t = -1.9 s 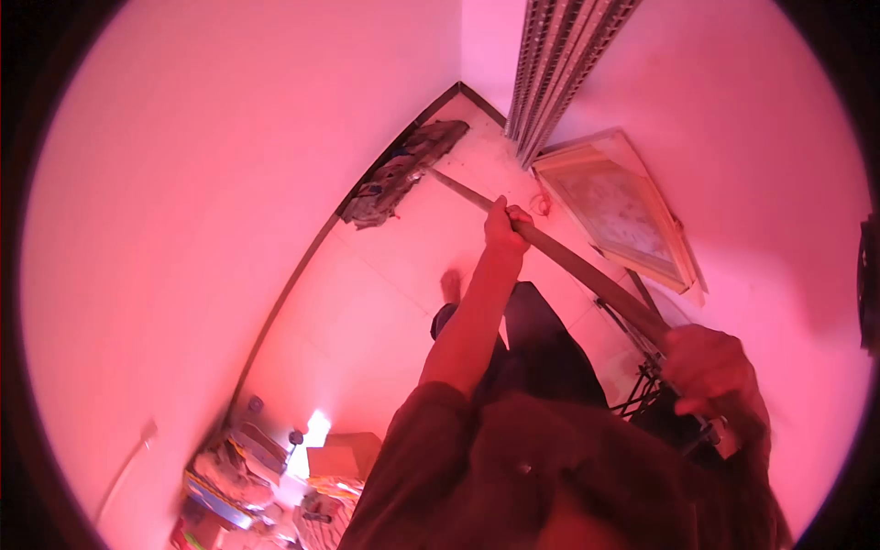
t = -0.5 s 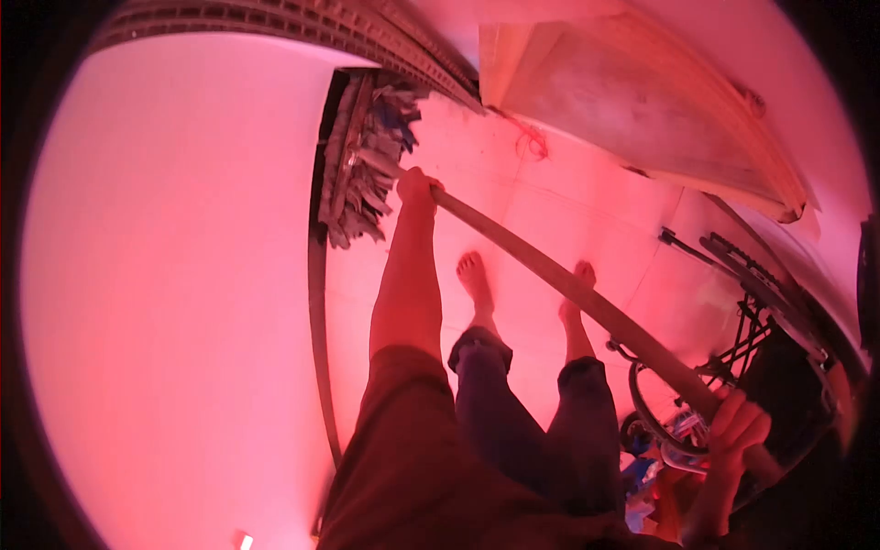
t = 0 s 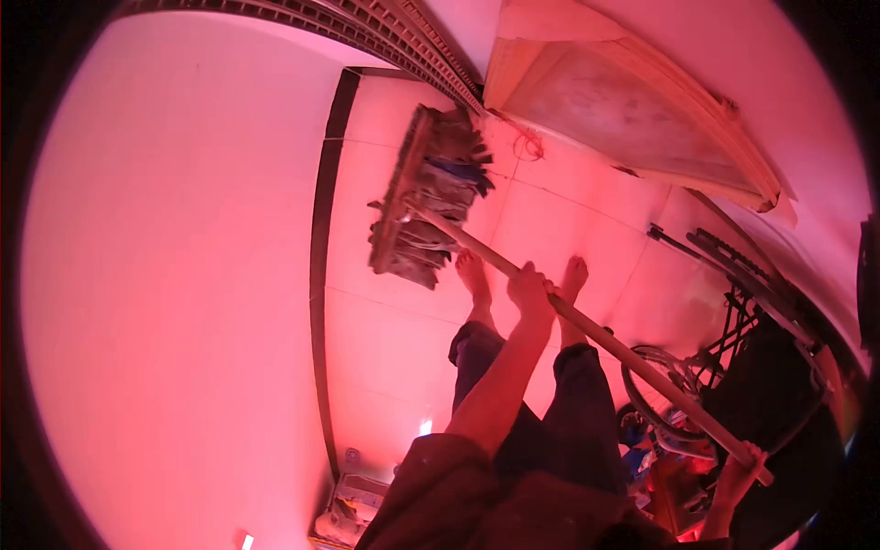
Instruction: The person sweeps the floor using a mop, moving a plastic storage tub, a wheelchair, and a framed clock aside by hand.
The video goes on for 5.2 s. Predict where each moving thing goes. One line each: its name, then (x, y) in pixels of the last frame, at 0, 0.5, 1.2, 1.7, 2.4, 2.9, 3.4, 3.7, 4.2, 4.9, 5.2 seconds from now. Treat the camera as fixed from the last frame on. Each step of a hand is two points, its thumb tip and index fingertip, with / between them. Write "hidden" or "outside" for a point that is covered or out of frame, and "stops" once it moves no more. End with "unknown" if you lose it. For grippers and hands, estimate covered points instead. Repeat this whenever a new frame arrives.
wooden-handled rag mop: (454, 232) (428, 190) (580, 295) (555, 322) (412, 312) (612, 356) (678, 392) (635, 416) (414, 440) (655, 442) (636, 440)
left hand: (527, 262)/(529, 264) (459, 205)/(463, 212) (606, 318)/(607, 326) (648, 420)/(645, 426) (458, 277)/(460, 280) (623, 352)/(621, 353) (696, 440)/(689, 440) (695, 491)/(688, 492) (446, 369)/(456, 379) (655, 424)/(653, 431) (654, 458)/(649, 462)
right hand: (765, 451)/(755, 451) (690, 399)/(682, 399) (735, 493)/(729, 487) (730, 549)/(736, 543) (664, 496)/(656, 493) (712, 527)/(704, 529) outside outside (629, 549)/(631, 545) outside outside

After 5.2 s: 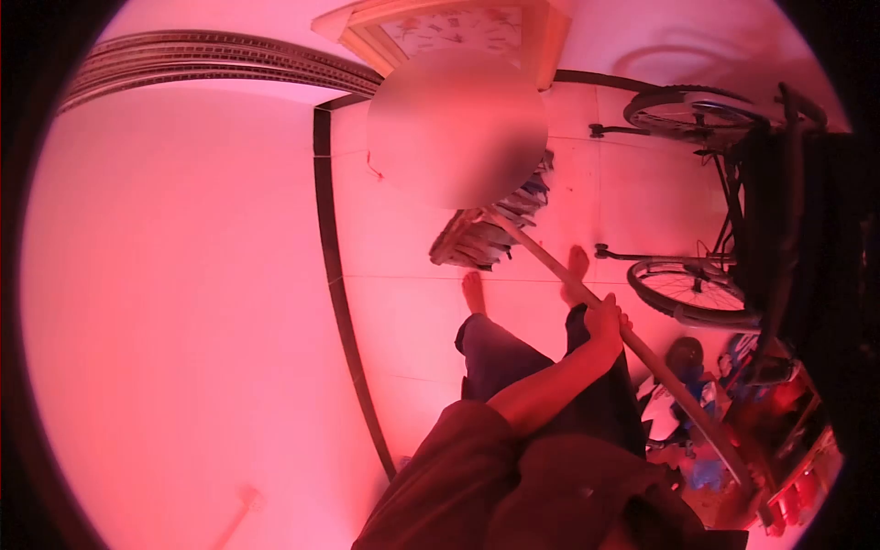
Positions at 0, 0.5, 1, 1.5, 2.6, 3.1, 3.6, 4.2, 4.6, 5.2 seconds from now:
wooden-handled rag mop: (529, 245) (415, 253) (381, 289) (347, 223) (372, 277) (389, 299) (382, 240) (384, 250) (378, 294) (389, 295)
framed square clock: (451, 30) (451, 30) (451, 30) (451, 30) (451, 30) (490, 148) (494, 70) (342, 79) (263, 191) (277, 297)
left hand: (610, 291)/(608, 300) (451, 272)/(448, 279) (404, 301)/(401, 306) (358, 238)/(353, 250) (396, 231)/(387, 221) (453, 220)/(462, 197) (423, 102)/(434, 80) (183, 138)/(186, 117) (144, 249)/(139, 232) (224, 351)/(219, 348)
right hand: (760, 485)/(755, 478) (480, 483)/(500, 471) (408, 464)/(421, 456) (328, 366)/(335, 366) (391, 452)/(407, 452) (396, 451)/(412, 454) (375, 368)/(390, 368) (393, 421)/(405, 421) (392, 422)/(402, 421) (427, 442)/(436, 443)

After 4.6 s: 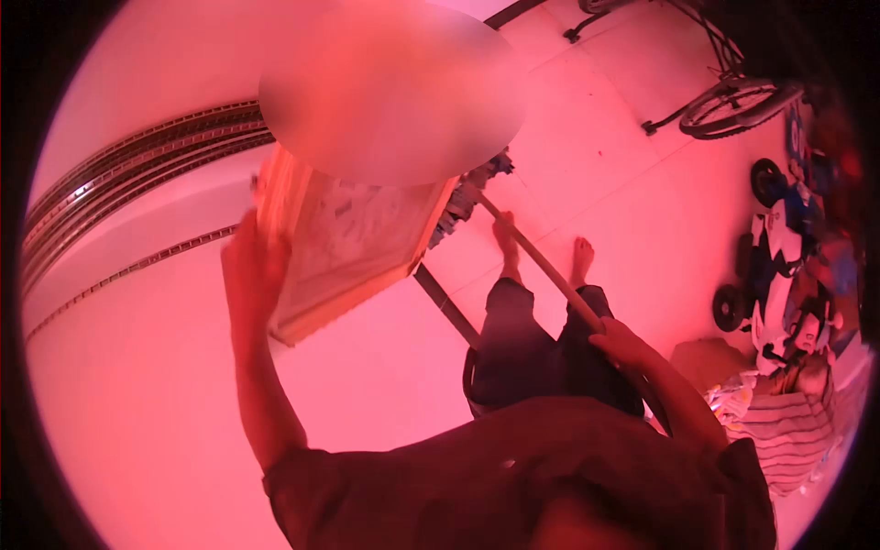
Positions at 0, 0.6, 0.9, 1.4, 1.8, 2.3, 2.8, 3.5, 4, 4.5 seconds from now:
wooden-handled rag mop: (516, 234) (528, 219) (517, 226) (497, 224) (501, 206) (499, 226) (515, 219) (518, 190) (505, 178) (496, 120)
framed square clock: (360, 220) (412, 324) (421, 336) (425, 328) (429, 323) (427, 324) (427, 312) stops
perforated metal strip: (131, 269) (131, 269) (131, 269) (131, 269) (131, 269) (131, 269) (131, 269) (144, 248) (159, 233) hidden
left hand: (286, 244)/(272, 235) (393, 384)/(386, 385) (410, 386)/(404, 387) (417, 385)/(411, 386) (424, 378)/(417, 378) (411, 377)/(404, 380) (293, 319)/(284, 323) (181, 188)/(194, 191) (185, 180)/(206, 184) (531, 158)/(551, 175)
right hand: (595, 339)/(601, 336) (638, 325)/(644, 324) (631, 324)/(640, 323) (623, 332)/(629, 328) (629, 341)/(636, 334) (610, 362)/(616, 355) (615, 346)/(619, 344) (597, 349)/(603, 347) (588, 386)/(595, 380) (594, 316)/(602, 307)

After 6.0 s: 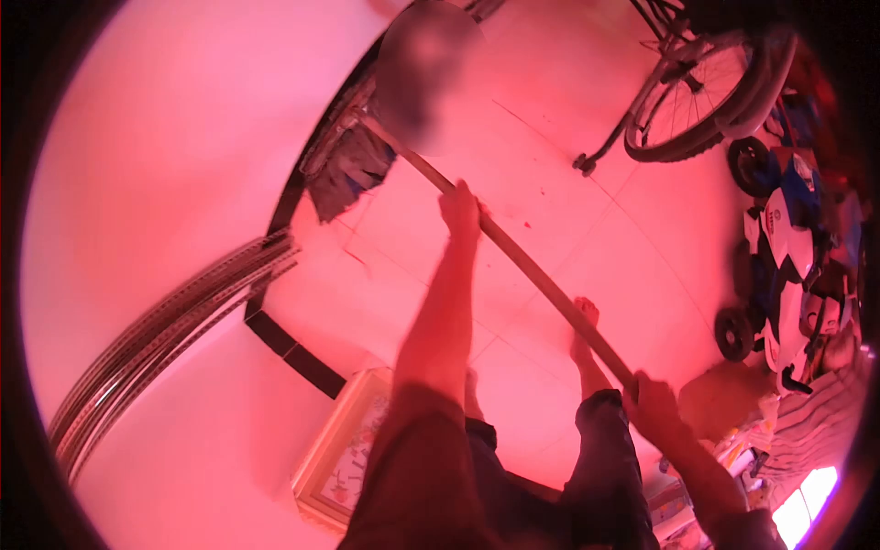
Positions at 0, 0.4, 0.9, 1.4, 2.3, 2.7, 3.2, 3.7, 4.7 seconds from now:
wooden-handled rag mop: (426, 170) (482, 241) (443, 216) (423, 269) (392, 355) (449, 335) (467, 182) (483, 177) (594, 191)
left hand: (467, 185)/(474, 200) (546, 289)/(548, 301) (471, 225)/(476, 237) (469, 298)/(469, 310) (461, 392)/(466, 398) (529, 360)/(531, 365) (539, 210)/(542, 227) (562, 201)/(556, 201) (660, 246)/(652, 251)
right hand: (633, 399)/(645, 391) (683, 465)/(690, 454) (632, 415)/(641, 401) (588, 496)/(596, 485) (617, 533)/(619, 520) (670, 502)/(679, 496) (702, 421)/(713, 418) (593, 321)/(587, 320) (751, 442)/(755, 429)

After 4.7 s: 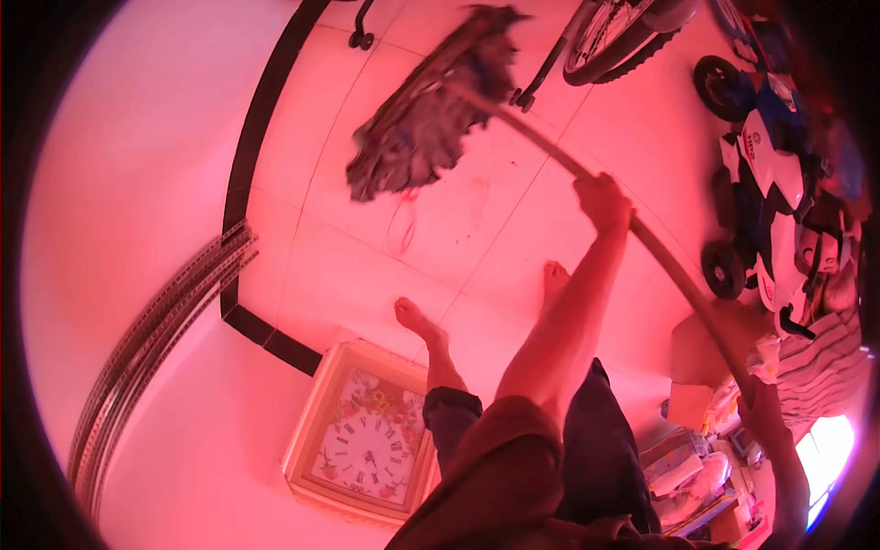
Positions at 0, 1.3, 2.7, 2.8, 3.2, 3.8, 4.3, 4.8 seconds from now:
wooden-handled rag mop: (509, 121) (509, 187) (376, 230) (422, 242) (442, 260) (307, 202) (342, 177) (327, 164)
left hand: (602, 172)/(594, 179) (628, 218)/(612, 215) (459, 268)/(461, 279) (523, 309)/(525, 311) (599, 406)/(594, 416) (375, 218)/(372, 228) (392, 176)/(390, 183) (395, 168)/(393, 175)
right hand: (742, 403)/(746, 387) (835, 416)/(838, 392) (609, 446)/(620, 436) (652, 484)/(662, 474) (688, 510)/(694, 504) (527, 418)/(541, 400) (621, 341)/(627, 323) (581, 371)/(588, 352)

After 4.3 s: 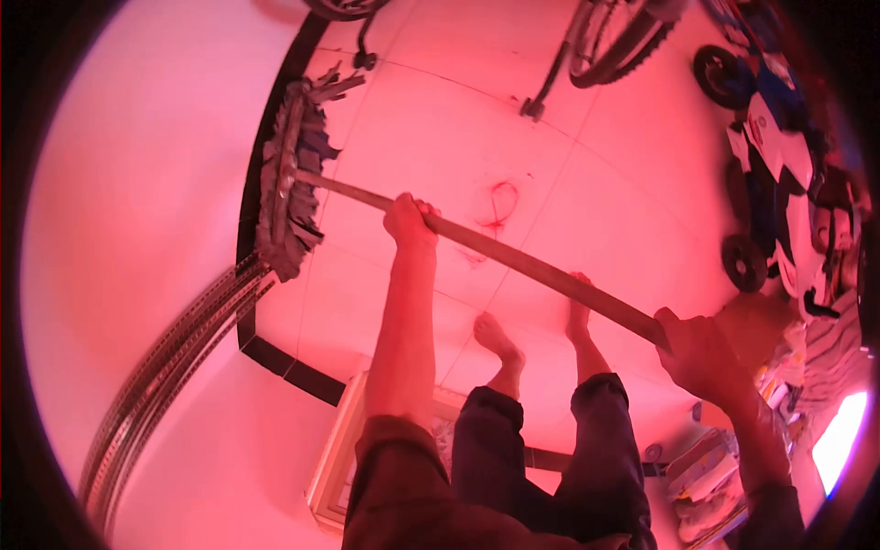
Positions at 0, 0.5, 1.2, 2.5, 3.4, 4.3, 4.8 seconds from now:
wooden-handled rag mop: (357, 194) (340, 183) (515, 266) (350, 339) (662, 276) (332, 375) (511, 278)
left hand: (409, 193)/(408, 200) (411, 185)/(410, 192) (634, 330)/(631, 338) (433, 324)/(442, 329) (821, 310)/(821, 322) (408, 326)/(418, 335) (579, 247)/(572, 263)
right hand: (663, 345)/(668, 325) (623, 382)/(628, 360) (754, 493)/(760, 485) (658, 470)/(662, 449) unknown

